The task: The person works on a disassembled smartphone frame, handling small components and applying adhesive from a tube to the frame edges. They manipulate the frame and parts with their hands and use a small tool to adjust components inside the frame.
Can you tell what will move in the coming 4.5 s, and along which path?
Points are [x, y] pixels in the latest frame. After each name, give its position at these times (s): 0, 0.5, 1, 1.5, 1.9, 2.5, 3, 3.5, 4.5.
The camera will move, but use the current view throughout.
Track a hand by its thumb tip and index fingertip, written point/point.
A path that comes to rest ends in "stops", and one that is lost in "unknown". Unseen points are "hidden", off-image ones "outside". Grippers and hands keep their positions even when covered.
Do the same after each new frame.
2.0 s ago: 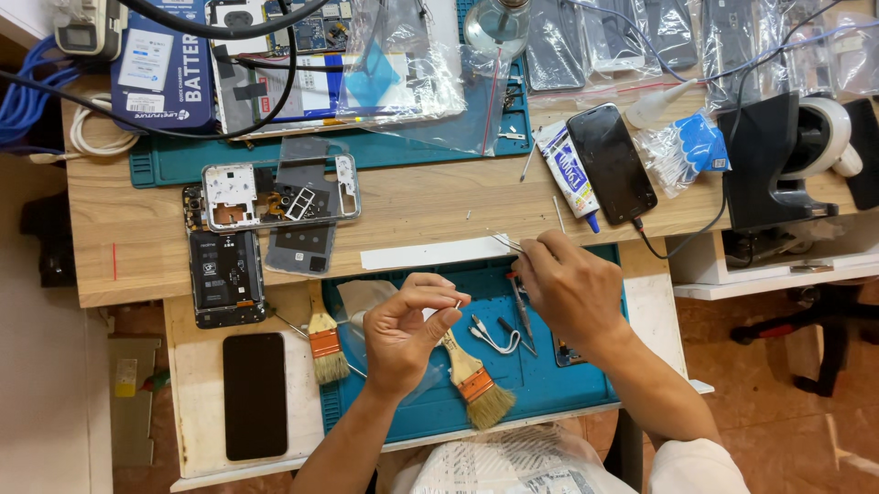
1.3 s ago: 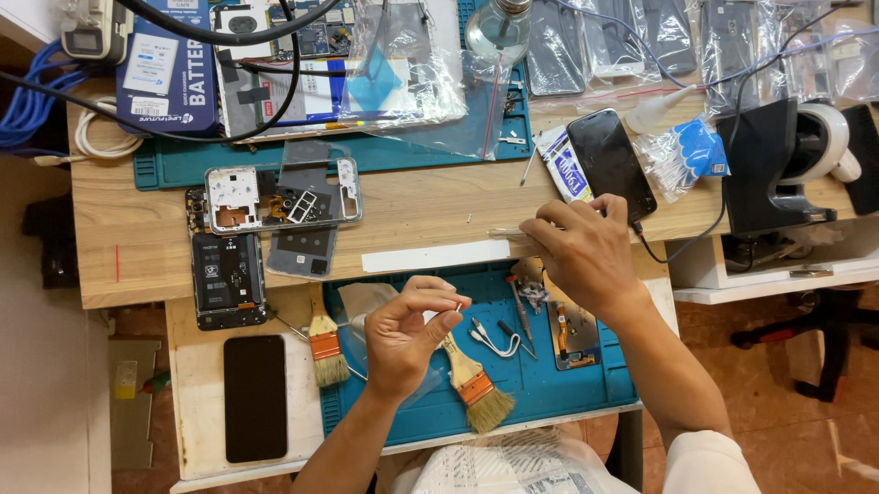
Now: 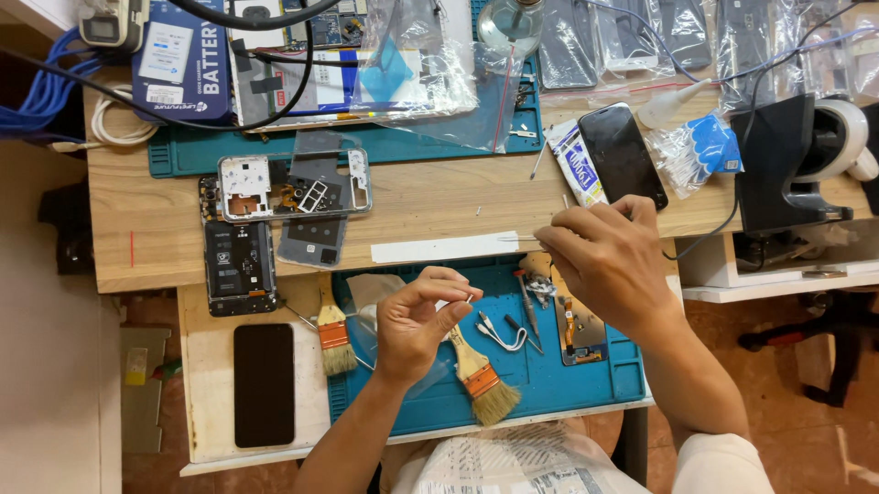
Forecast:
metal tweezers: [527, 239] [512, 308] [509, 315] [507, 315] [508, 315] [532, 326] [539, 333] [543, 347] [542, 402]
tiny phone component: [470, 298] [475, 313] [476, 319] [475, 320] [475, 320] [481, 333] [486, 341] stops
left hand: [472, 307]/[469, 299] [472, 322]/[474, 312] [472, 327]/[474, 318] [471, 327]/[472, 317] [472, 327]/[473, 317] [483, 340]/[478, 330] [486, 348]/[482, 341] stops
right hand: [548, 239]/[544, 241] [531, 308]/[527, 304] [527, 315]/[523, 309] [527, 317]/[520, 310] [526, 315]/[522, 309] [489, 333]/[484, 322] [490, 336]/[487, 329] [493, 336]/[486, 323] [507, 338]/[482, 350]

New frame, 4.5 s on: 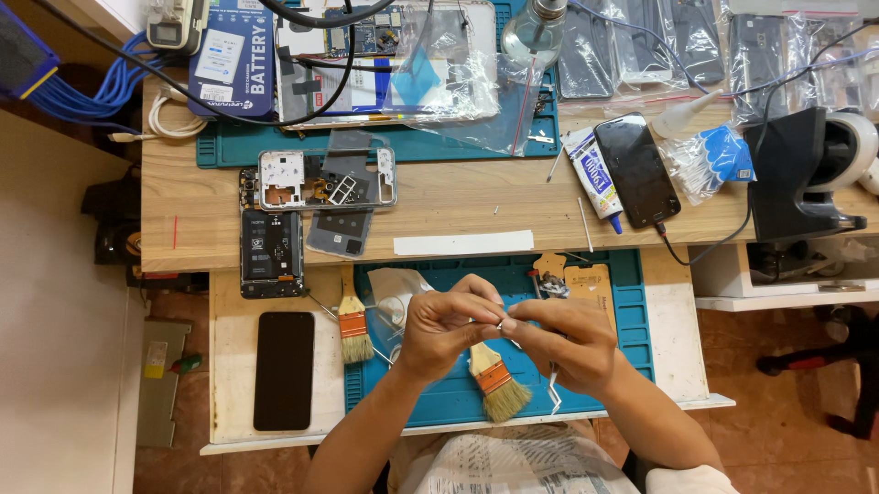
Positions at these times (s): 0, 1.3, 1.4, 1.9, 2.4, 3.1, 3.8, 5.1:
metal tweezers: [554, 381] [559, 366] [556, 364] [542, 359] [551, 343] [545, 337] [615, 292] [551, 255]
tiny phone component: [500, 324] [511, 314] [506, 313] [502, 304] [503, 301] hidden hidden hidden
left hand: [502, 334]/[495, 323] [501, 322]/[508, 315] [501, 315]/[509, 314] [501, 305]/[504, 308] [491, 298]/[503, 305] [499, 295]/[504, 298] [490, 218]/[499, 199] [496, 212]/[491, 215]
right hand: [521, 323]/[497, 330] [515, 313]/[509, 315] [515, 310]/[511, 315] [517, 306]/[506, 308] [511, 301]/[505, 302] [509, 298]/[505, 300] [577, 259]/[577, 257] [554, 247]/[554, 244]

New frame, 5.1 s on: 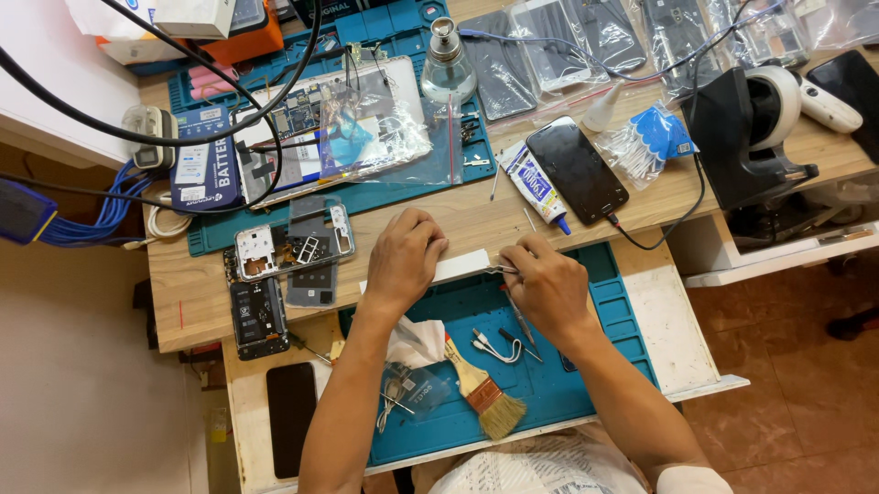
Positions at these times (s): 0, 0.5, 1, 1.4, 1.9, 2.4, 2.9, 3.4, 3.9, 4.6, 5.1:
metal tweezers: [505, 269] [549, 246] [541, 233] [490, 205] [500, 267] [497, 279] stops
cotton swab with dark tip: [494, 181] [494, 181] [494, 181] [489, 170] [489, 255] [487, 265] [492, 263] [488, 265] [494, 266] [487, 265] [487, 265]
left hand: [443, 240]/[440, 244] [435, 235]/[438, 240] [458, 290]/[455, 272] [454, 285]/[454, 273] stops
right hand: [506, 261]/[506, 257] [538, 237]/[534, 228] [539, 235]/[535, 224] [509, 184]/[501, 188] [502, 263]/[496, 257] [497, 276]/[492, 268] stops

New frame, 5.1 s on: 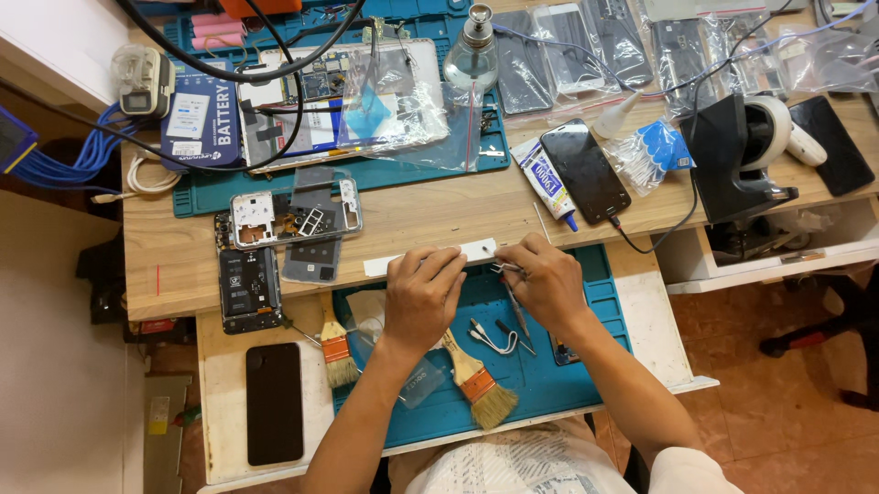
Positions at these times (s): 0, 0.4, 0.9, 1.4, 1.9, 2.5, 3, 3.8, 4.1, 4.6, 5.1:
metal tweezers: [511, 269] [512, 265] [504, 270] [500, 273] [501, 274] [569, 262] [563, 325] [518, 338] [531, 348] stops
cotton swab with dark tip: [494, 255] [496, 254] [494, 253] [492, 254] [493, 255] [542, 249] [546, 319] [535, 306] [531, 301] hidden hidden
left hand: [462, 272]/[465, 260] [462, 272]/[464, 259] [463, 272]/[465, 259] [462, 273]/[464, 260] [463, 273]/[465, 258] [464, 274]/[467, 259] [464, 274]/[464, 260] [464, 275]/[463, 262] [460, 273]/[459, 262] [447, 257]/[444, 246] [290, 243]/[243, 179]
right hand: [506, 262]/[500, 256] [505, 261]/[503, 253] [503, 262]/[500, 253] [504, 265]/[496, 259] [504, 263]/[500, 258] [539, 253]/[536, 250] [551, 318]/[549, 320] [525, 344]/[527, 331] [538, 308]/[539, 298] [507, 252]/[509, 245] [511, 249]/[510, 257]

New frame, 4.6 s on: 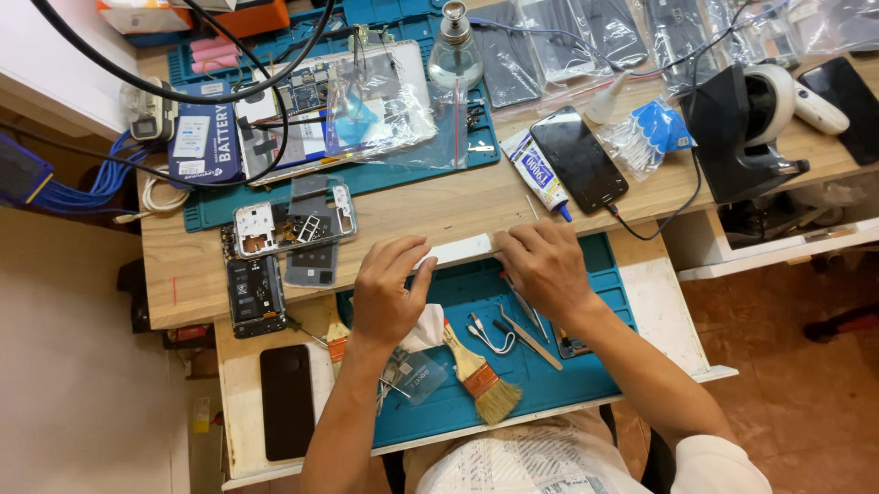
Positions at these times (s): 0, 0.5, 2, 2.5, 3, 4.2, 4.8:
cotton swab with dark tip: hidden hidden hidden [528, 273] [535, 286] [528, 292] [524, 287]
silver smartphone frame: [294, 221] [294, 221] [311, 236] [435, 280] [444, 297] [464, 317] [463, 311]
left hand: [434, 256]/[431, 246] [285, 252]/[237, 194] [319, 300]/[338, 212] [475, 330]/[460, 241] [486, 305]/[467, 250] [506, 339]/[513, 279] [502, 334]/[508, 272]
right hand: [497, 247]/[499, 240] [502, 244]/[502, 252] [522, 247]/[524, 245] [529, 271]/[523, 269] [529, 283]/[527, 279] [522, 272]/[516, 272] [513, 268]/[511, 263]

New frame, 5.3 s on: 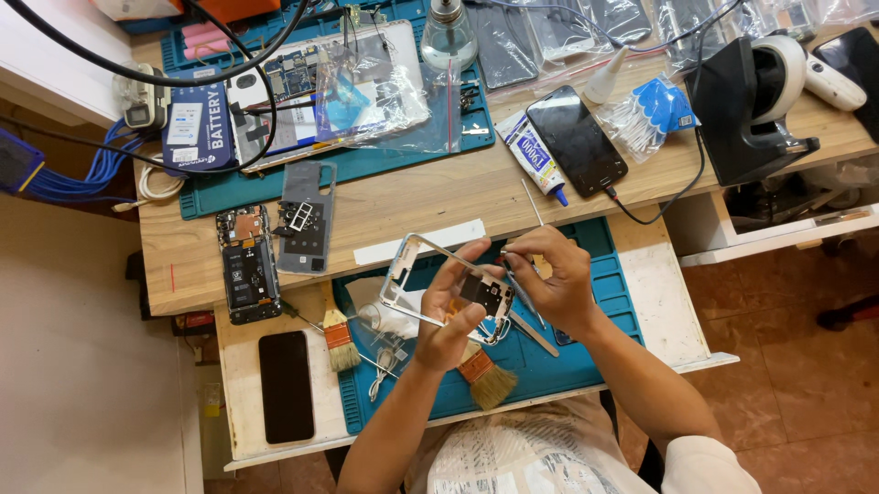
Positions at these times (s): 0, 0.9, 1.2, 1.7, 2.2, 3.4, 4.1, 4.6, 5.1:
silver smartphone frame: [446, 288] [468, 289] [468, 287] [449, 296] [452, 295] [459, 303] [458, 298] [437, 309] [431, 300]
left hand: [481, 312]/[484, 246] [460, 268]/[472, 255] [454, 264]/[462, 251] [445, 265]/[457, 251] [446, 263]/[458, 245] [448, 277]/[462, 262] [438, 275]/[449, 259] [420, 289]/[432, 274] [412, 281]/[422, 265]
right hand: [508, 251]/[504, 249] [519, 261]/[514, 261] [508, 252]/[501, 247] [474, 255]/[474, 256] [468, 254]/[468, 254] [469, 262]/[468, 264] [489, 220]/[478, 221] [446, 212]/[448, 210] [447, 205]/[450, 197]

